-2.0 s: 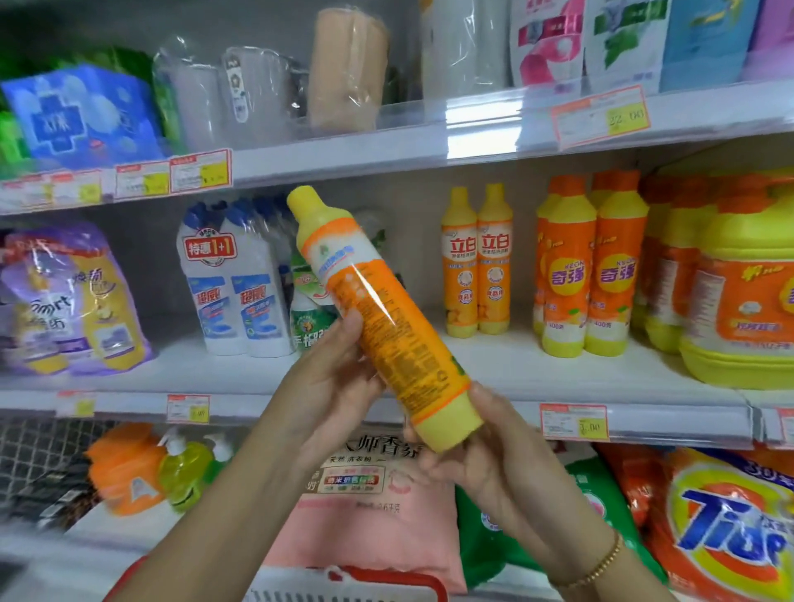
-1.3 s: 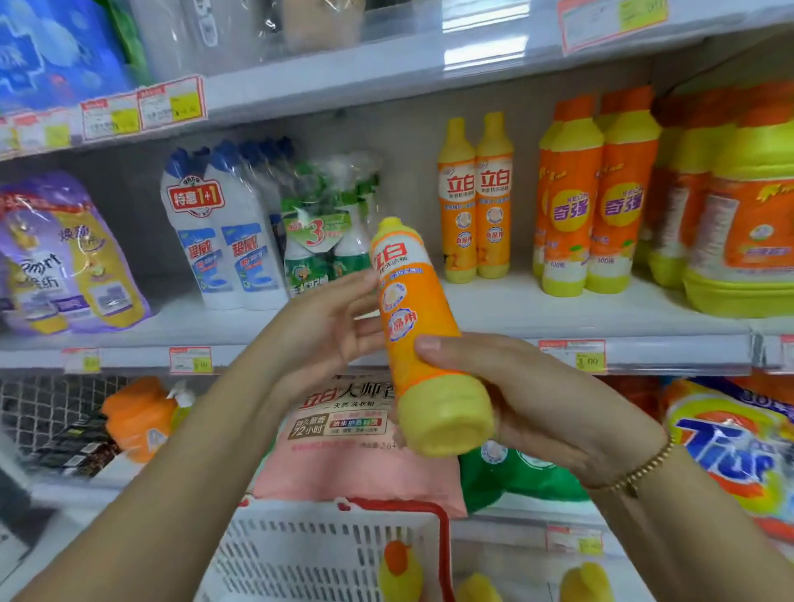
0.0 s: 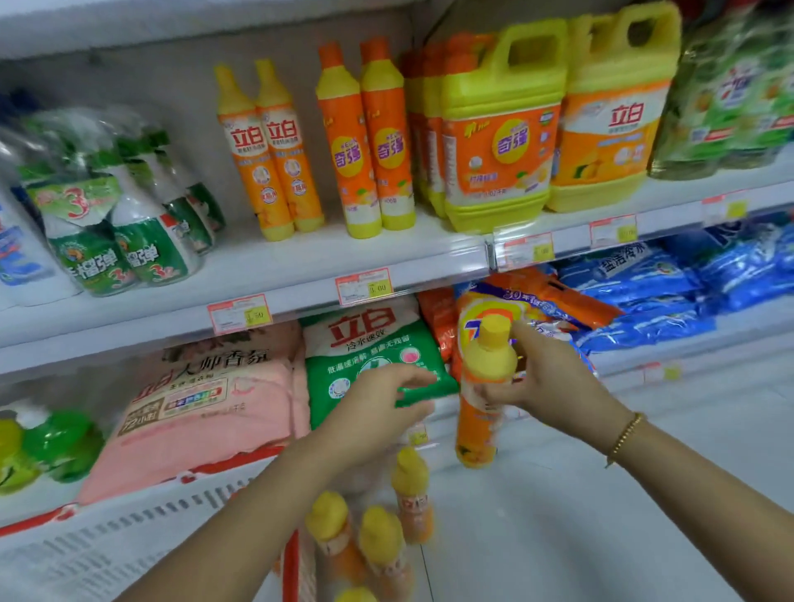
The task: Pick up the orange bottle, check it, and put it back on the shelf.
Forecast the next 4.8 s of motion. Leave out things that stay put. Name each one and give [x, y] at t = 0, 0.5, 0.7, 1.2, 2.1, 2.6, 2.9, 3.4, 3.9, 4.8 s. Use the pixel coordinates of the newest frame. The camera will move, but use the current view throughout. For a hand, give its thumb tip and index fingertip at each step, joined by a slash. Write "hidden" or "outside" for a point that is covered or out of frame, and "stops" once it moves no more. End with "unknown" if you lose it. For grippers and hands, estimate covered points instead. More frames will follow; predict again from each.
orange dish soap bottle with yellow cap: [484, 391] [468, 511] [463, 520] [451, 520] hidden hidden hidden hidden hidden hidden
orange dish soap bottle with yellow cap: [253, 155] [253, 155] [253, 155] [253, 155] [248, 159] [220, 196] [112, 184] outside [38, 244] [158, 267]
left hand: [434, 403]/[444, 373] [407, 462]/[416, 444] [406, 463]/[413, 448] [393, 401]/[378, 417] [280, 178]/[257, 162] [243, 237]/[216, 171] [193, 242]/[158, 199] outside/[57, 158] [98, 224]/[52, 199] [145, 245]/[194, 258]
right hand: [475, 390]/[486, 351] [463, 517]/[472, 475] [459, 532]/[464, 486] [434, 447]/[420, 429] [333, 231]/[350, 258] [256, 224]/[262, 213] [214, 254]/[212, 202] [85, 288]/[109, 243] [110, 332]/[143, 234] [180, 264]/[161, 295]

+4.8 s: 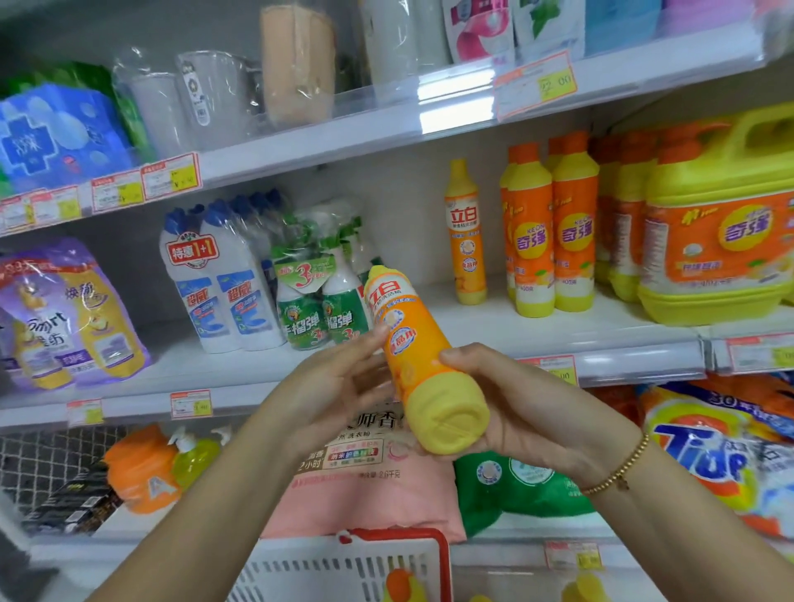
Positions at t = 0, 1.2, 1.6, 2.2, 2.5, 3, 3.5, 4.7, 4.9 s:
orange dish soap bottle with yellow cap: [422, 357] [425, 243] [413, 240] [409, 240] [395, 229] stops
orange dish soap bottle with yellow cap: [465, 232] [465, 232] [465, 232] [466, 238] [478, 234] [453, 275] [355, 280] [365, 346] [367, 353]
left hand: [390, 328]/[410, 337] [437, 268]/[417, 259] [428, 274]/[411, 259] [431, 282]/[415, 276] [442, 266]/[418, 236] [455, 319]/[447, 245] [336, 267]/[345, 243] [306, 273]/[349, 291] [316, 282]/[352, 301]
right hand: [434, 355]/[403, 377] [491, 323]/[496, 346] [464, 293]/[473, 280] [455, 284]/[483, 262] [446, 294]/[470, 255] [432, 341]/[448, 295] [416, 371]/[436, 288] [357, 312]/[309, 379] [363, 321]/[320, 387]

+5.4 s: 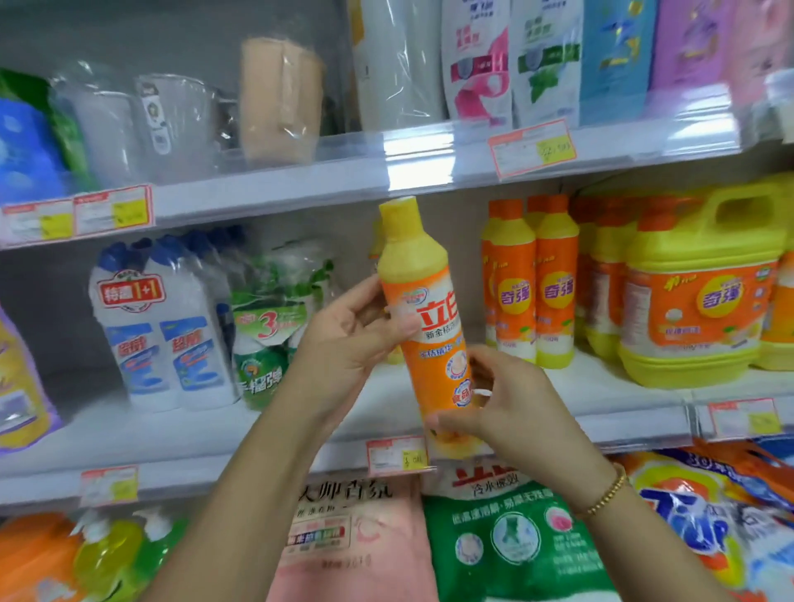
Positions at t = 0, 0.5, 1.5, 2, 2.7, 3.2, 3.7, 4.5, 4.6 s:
orange dish soap bottle with yellow cap: hidden hidden hidden hidden outside outside [672, 331] [450, 303] [448, 302]
orange dish soap bottle with yellow cap: [380, 267] [388, 290] [392, 287] [389, 286] [390, 240] stops
orange dish soap bottle with yellow cap: [428, 325] [436, 301] [430, 283] stops
orange dish soap bottle with yellow cap: hidden hidden hidden hidden outside outside [432, 344] [381, 320] [379, 320]
left hand: [424, 331]/[414, 280] [396, 309]/[374, 292] [401, 326]/[390, 317] [400, 318]/[382, 306] outside outside [422, 371]/[417, 280] [387, 288]/[376, 262] [398, 312]/[382, 281]
right hand: [421, 427]/[434, 370] [423, 354]/[449, 329] [413, 343]/[433, 311] [440, 338]/[451, 349] outside outside [626, 375]/[655, 301] [431, 322]/[456, 295] [437, 339]/[460, 307]

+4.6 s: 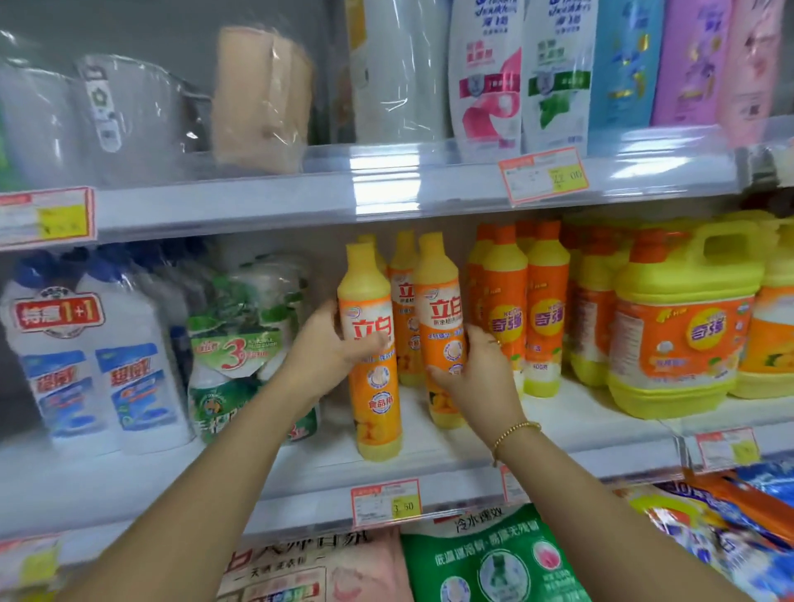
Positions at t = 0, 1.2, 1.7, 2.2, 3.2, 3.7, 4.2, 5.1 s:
orange dish soap bottle with yellow cap: [440, 329] [446, 302] [446, 299] [443, 299] [435, 298] stops
orange dish soap bottle with yellow cap: [370, 351] [362, 335] [363, 334] [365, 333] [378, 324] [409, 371] stops
orange dish soap bottle with yellow cap: outside outside outside outside outside outside outside [625, 349]
orange dish soap bottle with yellow cap: outside outside outside outside outside outside outside [527, 366]
left hand: [389, 341]/[371, 306] [378, 378]/[356, 344] [378, 377]/[357, 342] [379, 379]/[354, 349] [394, 371]/[358, 358] outside outside [491, 285]/[443, 253]
right hand: [427, 368]/[450, 333] [450, 361]/[455, 359] [448, 354]/[466, 344] [449, 360]/[455, 357] [442, 391]/[461, 416] [605, 587]/[605, 587] outside [582, 387]/[616, 321]

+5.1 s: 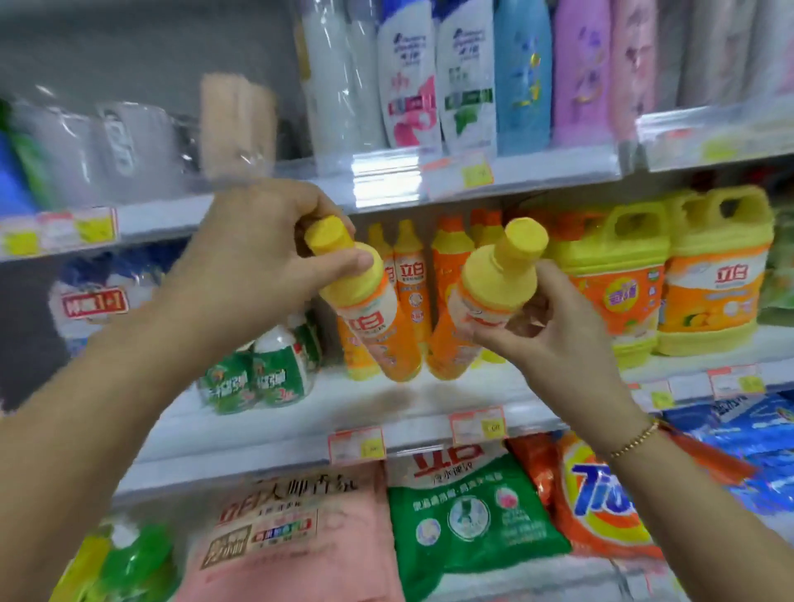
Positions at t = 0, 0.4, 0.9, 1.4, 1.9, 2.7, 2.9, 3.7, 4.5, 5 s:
orange dish soap bottle with yellow cap: [356, 348] [356, 348] [356, 348] [356, 348] [356, 348] [344, 301] stops
orange dish soap bottle with yellow cap: [484, 302] [427, 301] [416, 310] [416, 310] [419, 302] [414, 296] [413, 295] [403, 252] stops
orange dish soap bottle with yellow cap: [367, 302] [367, 318] [372, 314] [376, 314] [383, 302] [380, 287] stops
orange dish soap bottle with yellow cap: hidden hidden hidden hidden hidden hidden hidden hidden outside [449, 593]
left hand: [377, 260]/[350, 240] [389, 261]/[376, 247] [399, 316]/[375, 288] [398, 373]/[386, 355] [405, 351]/[381, 347] [377, 349]/[350, 335] [367, 353]/[339, 331] [372, 357]/[363, 382] outside outside
right hand: [457, 330]/[486, 284] [412, 300]/[426, 267] [414, 347]/[427, 313] [412, 374]/[429, 342] [416, 358]/[440, 348] [421, 351]/[437, 354] [425, 345]/[436, 346] [429, 360]/[447, 375] outside [423, 525]/[433, 487]

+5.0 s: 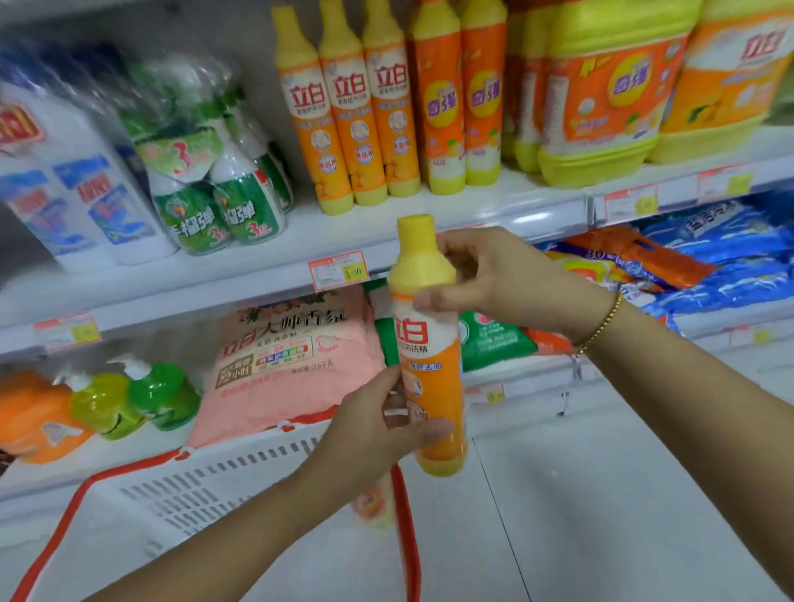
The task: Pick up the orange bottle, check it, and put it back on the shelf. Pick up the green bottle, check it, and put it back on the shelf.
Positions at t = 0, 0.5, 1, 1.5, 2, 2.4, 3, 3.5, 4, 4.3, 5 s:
orange dish soap bottle with yellow cap: [428, 345] [347, 39] [412, 92] [400, 91] [365, 65] stops
green and white spray cleaner multipack: [205, 168] [205, 168] [205, 168] [205, 168] [211, 179] [220, 183] [273, 178] [281, 151] [263, 118] [306, 87] [301, 127]
left hand: [454, 427]/[437, 379] [388, 166]/[362, 122] [427, 162]/[394, 142] [425, 151]/[389, 142] [207, 186]/[148, 164] [206, 208]/[174, 172] [244, 220]/[173, 141] [230, 186]/[226, 143] [217, 81]/[195, 49] [234, 131]/[226, 100] [238, 133]/[228, 76]
right hand: [403, 306]/[414, 282] [396, 115]/[390, 99] [438, 200]/[447, 222] [440, 197]/[445, 219] [363, 214]/[382, 237] [342, 220]/[353, 239] [315, 244]/[327, 149] [335, 140]/[338, 92] [284, 205]/[296, 65] [320, 167]/[322, 107] [272, 240]/[291, 100]

